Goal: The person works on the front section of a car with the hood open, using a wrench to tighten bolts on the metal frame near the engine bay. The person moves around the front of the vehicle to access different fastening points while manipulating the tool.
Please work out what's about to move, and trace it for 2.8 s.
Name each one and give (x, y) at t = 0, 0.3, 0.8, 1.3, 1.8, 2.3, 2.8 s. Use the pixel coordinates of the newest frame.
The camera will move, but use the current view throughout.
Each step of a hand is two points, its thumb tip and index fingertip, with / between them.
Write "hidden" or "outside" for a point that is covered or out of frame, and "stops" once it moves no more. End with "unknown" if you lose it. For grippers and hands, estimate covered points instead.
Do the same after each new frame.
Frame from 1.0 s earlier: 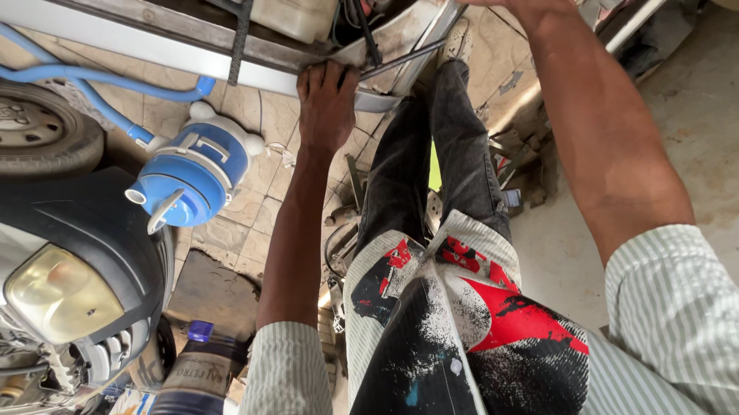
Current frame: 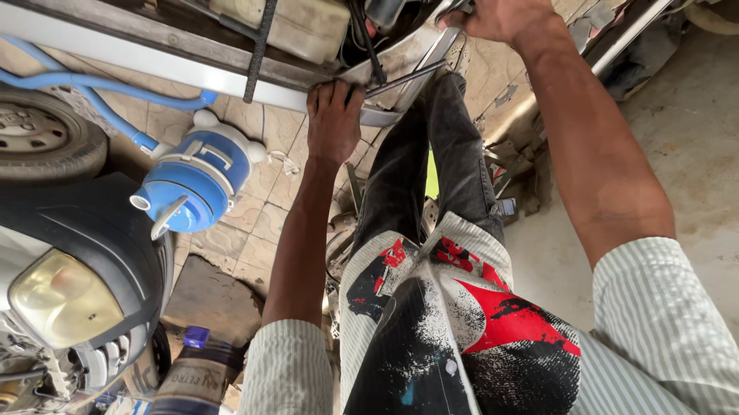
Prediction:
silver combination wrench: hidden (453, 0) (481, 35) (553, 214) (704, 115) outside hidden
left hand: (355, 111)/(362, 92) (356, 104)/(361, 86) (359, 83)/(364, 67) (365, 66)/(368, 46) (372, 48)/(358, 29) (416, 46)/(371, 4) outside

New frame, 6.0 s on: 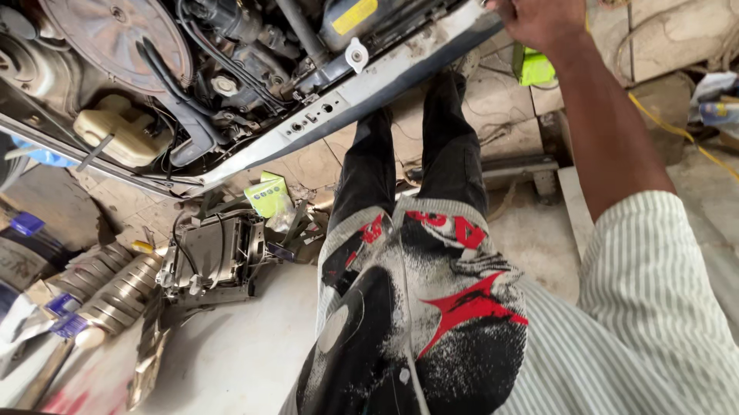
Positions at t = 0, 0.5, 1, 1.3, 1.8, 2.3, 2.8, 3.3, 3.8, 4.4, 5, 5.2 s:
silver combination wrench: hidden (478, 144) (435, 212) (362, 212) (195, 187) (128, 202) (86, 184) outside (8, 102) hidden hidden hidden
right hand: (487, 7)/(503, 9) (460, 125)/(472, 152) (411, 199)/(428, 211) (342, 210)/(360, 210) (195, 192)/(193, 186) (124, 202)/(127, 203) (95, 191)/(87, 185) outside outside outside outside outside

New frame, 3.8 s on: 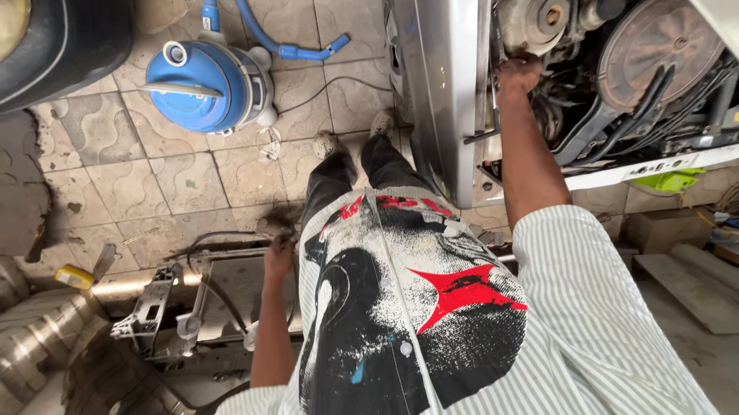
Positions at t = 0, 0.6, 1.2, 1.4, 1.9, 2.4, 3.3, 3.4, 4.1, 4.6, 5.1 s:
T-handle socket wrench with dark crossbar: (486, 131) (486, 131) (486, 131) (486, 131) (486, 131) (490, 132) (507, 131) (507, 146) (462, 292) (500, 302) (550, 312)
left hand: (296, 229)/(292, 222) (294, 230)/(291, 224) (292, 233)/(289, 227) (294, 235)/(291, 230) (292, 234)/(289, 229) (300, 231)/(299, 225) (308, 221)/(305, 215) (310, 217)/(303, 210) (334, 222)/(332, 213) (388, 234)/(385, 224) (518, 257)/(512, 248)
right hand: (526, 38)/(522, 24) (509, 49)/(520, 33) (521, 24)/(516, 8) (518, 26)/(512, 14) (507, 26)/(506, 22) (494, 77)/(494, 65) (504, 123)/(504, 125) (504, 144)/(507, 139) (464, 287)/(464, 276) (507, 305)/(505, 296) (563, 326)/(559, 315)

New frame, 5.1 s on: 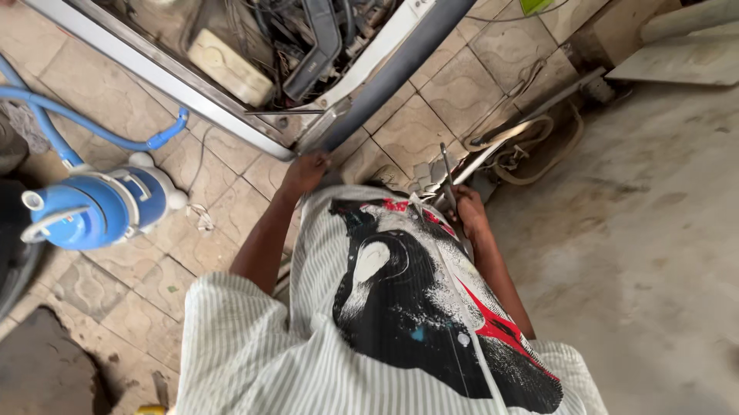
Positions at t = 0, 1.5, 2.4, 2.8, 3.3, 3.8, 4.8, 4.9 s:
T-handle socket wrench with dark crossbar: (450, 189) outside outside outside outside outside outside outside
left hand: (336, 158)/(333, 154) outside outside outside outside outside outside outside
right hand: (451, 192)/(440, 184) outside outside outside outside outside outside outside

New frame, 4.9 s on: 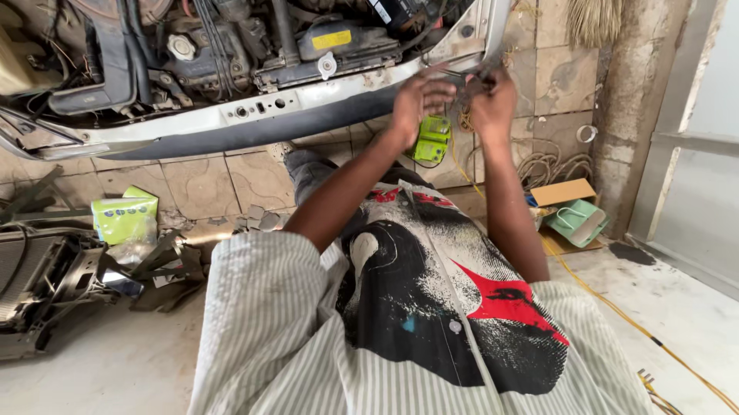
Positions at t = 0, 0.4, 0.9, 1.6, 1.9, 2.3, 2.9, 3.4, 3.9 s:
T-handle socket wrench with dark crossbar: (471, 81) (469, 77) (468, 75) (464, 65) (459, 56) (454, 51) (455, 49) (456, 49) (452, 44)
left hand: (441, 79)/(455, 66) (450, 87)/(473, 53) (435, 62)/(463, 56) (436, 39)/(460, 42) (437, 30)/(463, 39) (433, 23)/(459, 32) (431, 25)/(458, 33) (426, 23)/(457, 30) (422, 22)/(453, 28)
right hand: (474, 78)/(476, 74) (474, 84)/(488, 49) (470, 81)/(494, 53) (464, 61)/(489, 39) (457, 70)/(456, 45) (457, 60)/(458, 23) (458, 70)/(453, 43) (463, 55)/(459, 23) (466, 58)/(469, 24)

